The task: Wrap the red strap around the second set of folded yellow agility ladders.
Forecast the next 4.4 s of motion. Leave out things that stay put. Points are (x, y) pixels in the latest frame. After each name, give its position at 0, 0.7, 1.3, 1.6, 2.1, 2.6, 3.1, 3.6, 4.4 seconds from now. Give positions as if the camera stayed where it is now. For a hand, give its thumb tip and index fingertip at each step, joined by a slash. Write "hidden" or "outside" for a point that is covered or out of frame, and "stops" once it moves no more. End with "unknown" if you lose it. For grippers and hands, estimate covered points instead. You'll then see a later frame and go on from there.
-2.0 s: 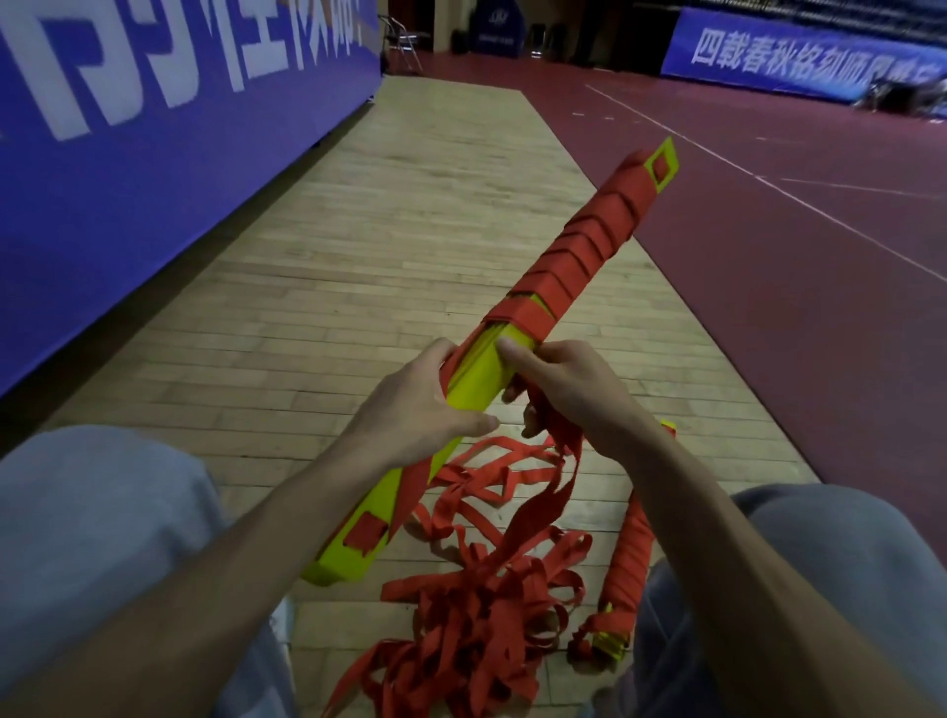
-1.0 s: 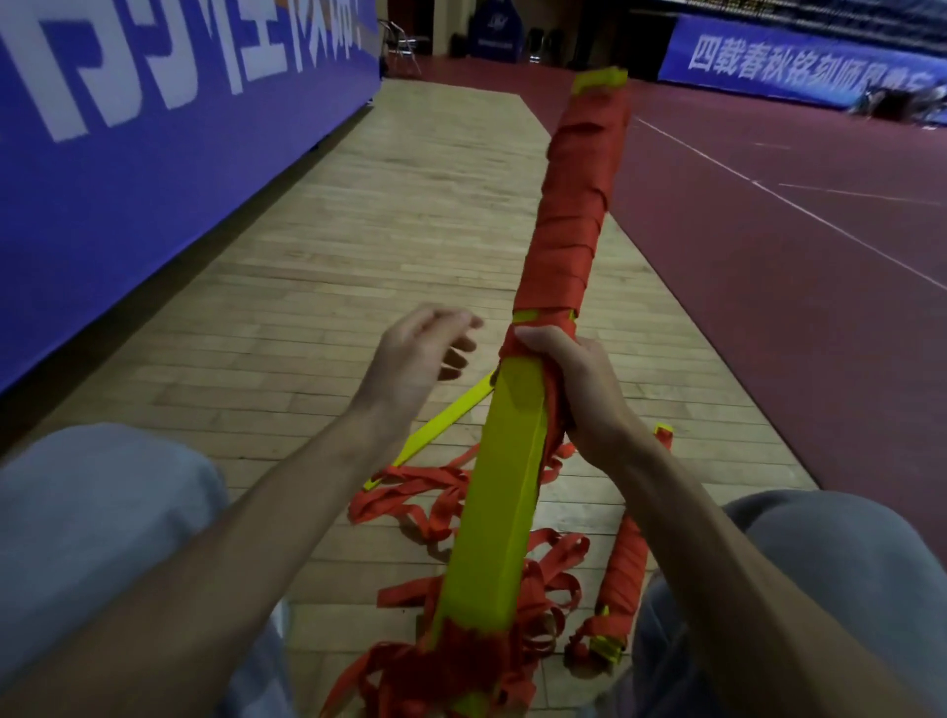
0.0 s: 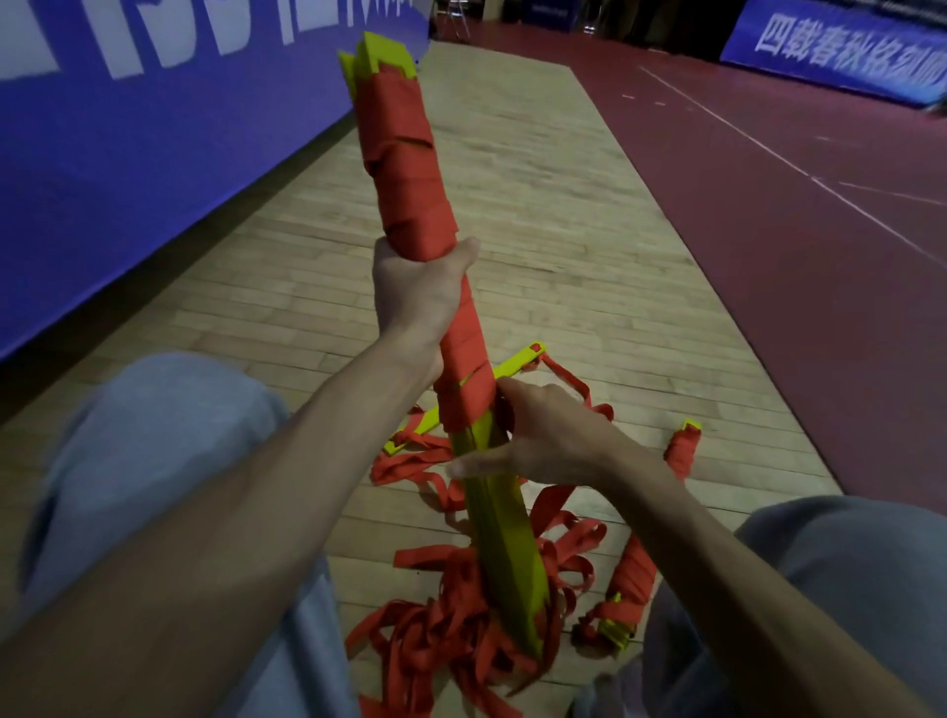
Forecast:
folded yellow agility ladder: (456, 348) (506, 349) (497, 360) (528, 336) (492, 372) (503, 362) (500, 362) (497, 362) (493, 356)
long red strap: (466, 607) (454, 617) (474, 606) (485, 607) (563, 564) (493, 608) (484, 627) (493, 610) (563, 573)
left hand: (480, 241)/(440, 237) (547, 251)/(546, 258) (507, 273)/(468, 267) (529, 242)/(528, 238) (532, 265)/(502, 270) (497, 284)/(494, 281) (512, 269)/(506, 277) (509, 266)/(462, 279) (532, 287)/(500, 277)
right hand: (442, 466)/(476, 421) (489, 432)/(472, 413) (458, 432)/(511, 427) (488, 380)/(500, 392) (480, 408)/(510, 434) (479, 422)/(511, 405) (466, 400)/(482, 413) (458, 432)/(523, 434) (464, 414)/(504, 435)

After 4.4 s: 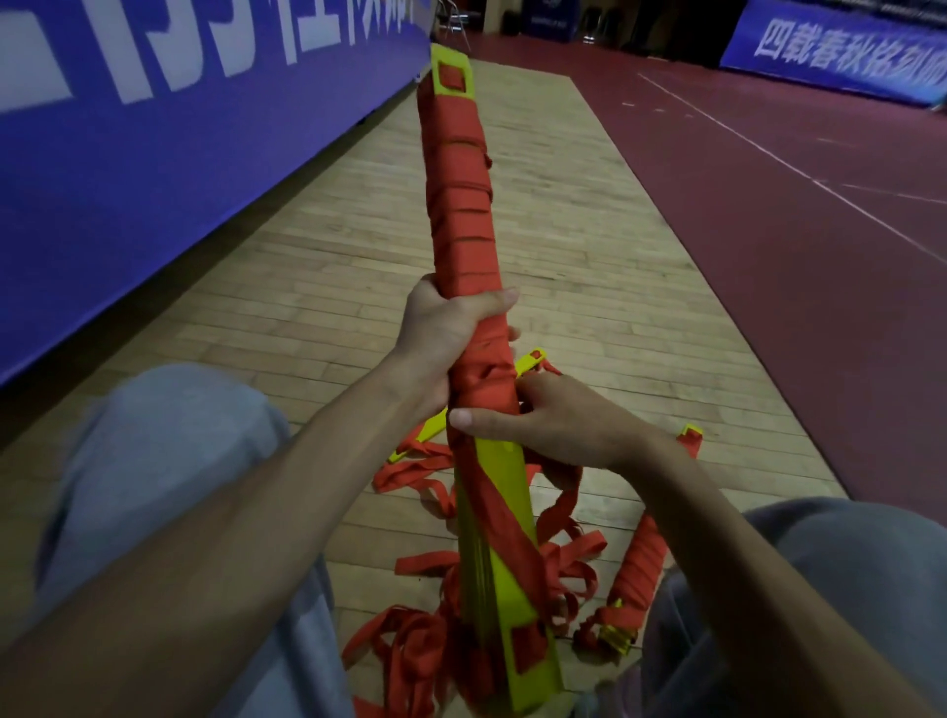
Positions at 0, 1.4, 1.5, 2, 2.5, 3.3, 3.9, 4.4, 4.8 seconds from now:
folded yellow agility ladder: (481, 363) (467, 355) (477, 359) (482, 356) (458, 321) (466, 330) (501, 306) (475, 344) (465, 330)
long red strap: (547, 570) (464, 605) (468, 608) (433, 619) (466, 613) (535, 570) (483, 607) (538, 584) (486, 601)
left hand: (518, 296)/(488, 287) (493, 315)/(456, 299) (505, 326)/(481, 308) (519, 290)/(518, 292) (492, 267)/(444, 272) (494, 255)/(477, 270) (507, 261)/(500, 257) (509, 276)/(478, 261) (470, 292)/(436, 268)
right hand: (452, 418)/(493, 438) (444, 467)/(477, 454) (462, 468)/(485, 465) (462, 441)/(459, 432) (429, 438)/(473, 435) (444, 399)/(484, 437) (478, 412)/(514, 413) (449, 401)/(475, 444) (459, 444)/(498, 442)

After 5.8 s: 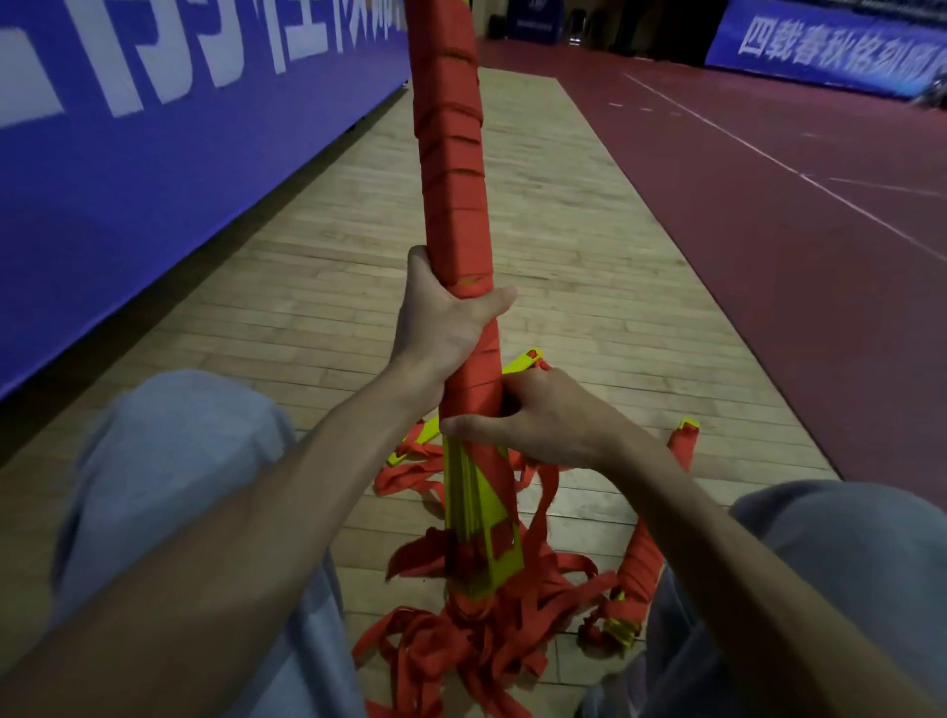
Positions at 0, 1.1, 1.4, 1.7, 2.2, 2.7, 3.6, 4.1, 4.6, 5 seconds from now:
folded yellow agility ladder: (465, 289) (473, 289) (458, 273) (481, 281) (471, 306) (438, 285) (439, 271) (469, 276) (475, 262) (450, 269)
long red strap: (511, 607) (512, 579) (502, 588) (500, 598) (473, 601) (490, 604) (471, 606) (494, 592) (519, 611) (508, 596)
left hand: (515, 287)/(463, 258) (527, 300)/(485, 262) (506, 268)/(438, 236) (504, 292)/(488, 260) (511, 281)/(502, 268) (489, 284)/(436, 276) (486, 282)/(485, 274) (504, 280)/(471, 266) (513, 272)/(526, 243) (489, 288)/(459, 243)
right hand: (443, 422)/(486, 432) (478, 446)/(463, 438) (416, 440)/(460, 413) (461, 422)/(499, 406) (465, 414)/(487, 422) (429, 428)/(501, 422) (457, 375)/(479, 409) (464, 419)/(504, 416) (465, 405)/(481, 416) (468, 397)/(480, 424)

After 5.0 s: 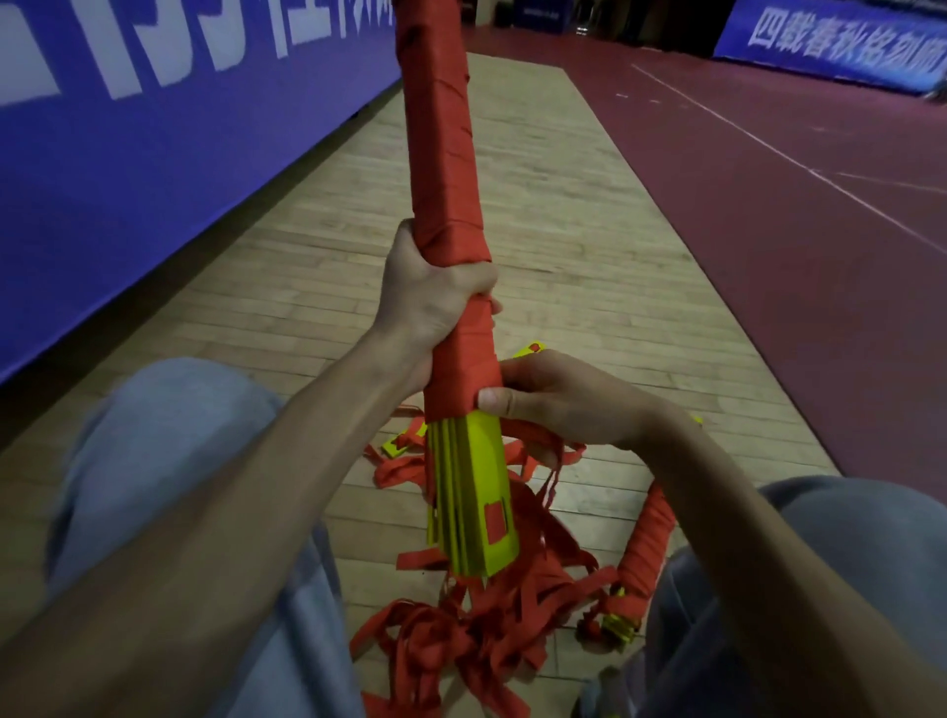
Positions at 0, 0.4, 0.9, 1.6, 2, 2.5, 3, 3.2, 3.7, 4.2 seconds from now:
folded yellow agility ladder: (454, 259) (446, 239) (467, 237) (452, 239) (492, 236) (482, 257) (432, 231) (448, 218) (429, 234) (429, 232)
long red strap: (511, 600) (506, 599) (500, 606) (484, 592) (506, 604) (494, 619) (495, 597) (493, 596) (489, 597) (498, 587)
left hand: (494, 280)/(464, 232) (507, 256)/(447, 237) (499, 218)/(507, 232) (492, 274)/(446, 233) (498, 256)/(482, 221) (519, 270)/(531, 262) (485, 258)/(422, 205) (468, 229)/(436, 206) (487, 256)/(488, 261) (466, 254)/(433, 240)
right hand: (471, 394)/(483, 421) (411, 442)/(467, 407) (482, 404)/(461, 394) (411, 428)/(452, 421) (454, 408)/(463, 399) (460, 431)/(467, 439) (419, 422)/(477, 394) (460, 406)/(486, 400) (452, 409)/(469, 413) (427, 444)/(465, 413)

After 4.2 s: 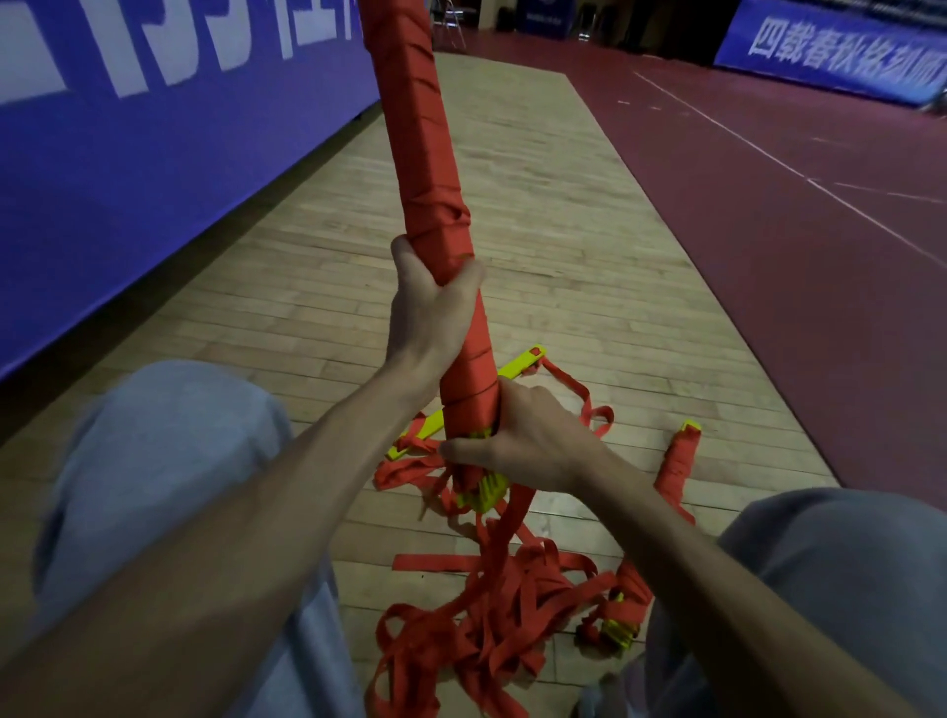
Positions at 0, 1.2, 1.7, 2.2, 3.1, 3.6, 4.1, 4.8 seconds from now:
folded yellow agility ladder: (440, 237) (484, 324) (501, 372) (519, 421) (481, 394) (513, 401) (532, 434) (548, 409)
long red strap: (503, 592) (506, 597) (529, 565) (553, 532) (539, 487) (556, 535) (566, 584) (567, 575)
left hand: (476, 259)/(443, 245) (501, 296)/(504, 325) unknown
right hand: (434, 448)/(471, 417) (433, 434)/(467, 473) unknown

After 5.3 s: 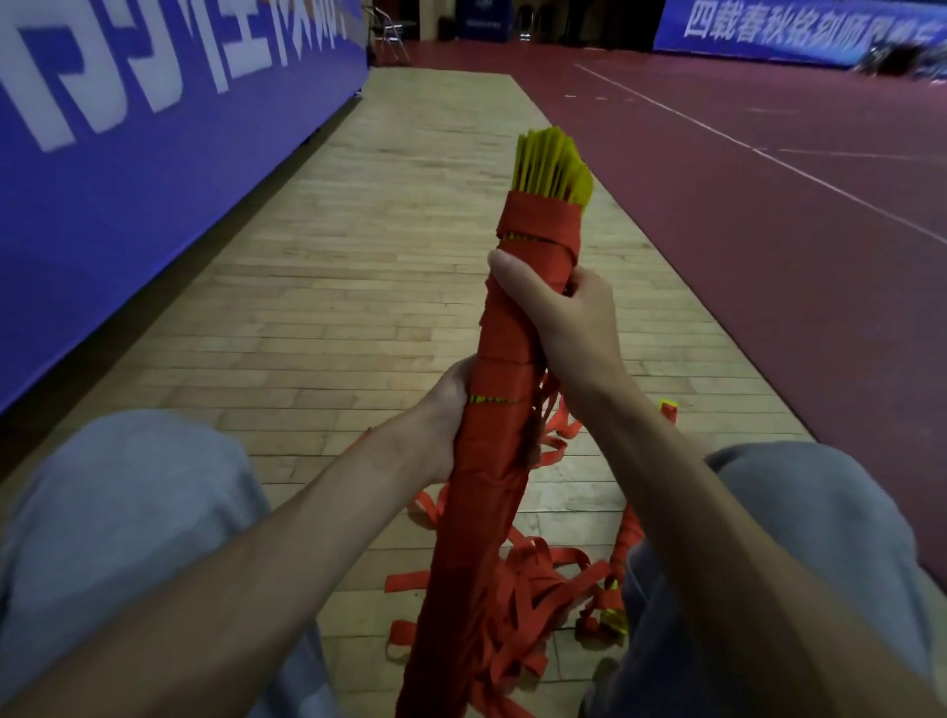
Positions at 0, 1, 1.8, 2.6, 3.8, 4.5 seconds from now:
folded yellow agility ladder: (493, 429) (471, 402) (503, 412) (490, 413) (523, 398) (505, 391)
long red strap: (530, 585) (514, 563) (539, 577) (527, 580) (563, 575) (533, 585)
left hand: (505, 349)/(540, 398) (478, 353)/(508, 389) (503, 372)/(545, 416) (519, 373)/(546, 433) (533, 374)/(570, 419) (489, 350)/(543, 416)
right hand: (484, 262)/(492, 282) (518, 247)/(512, 311) (476, 265)/(508, 275) (507, 243)/(485, 273) (498, 250)/(513, 275) (515, 248)/(521, 266)

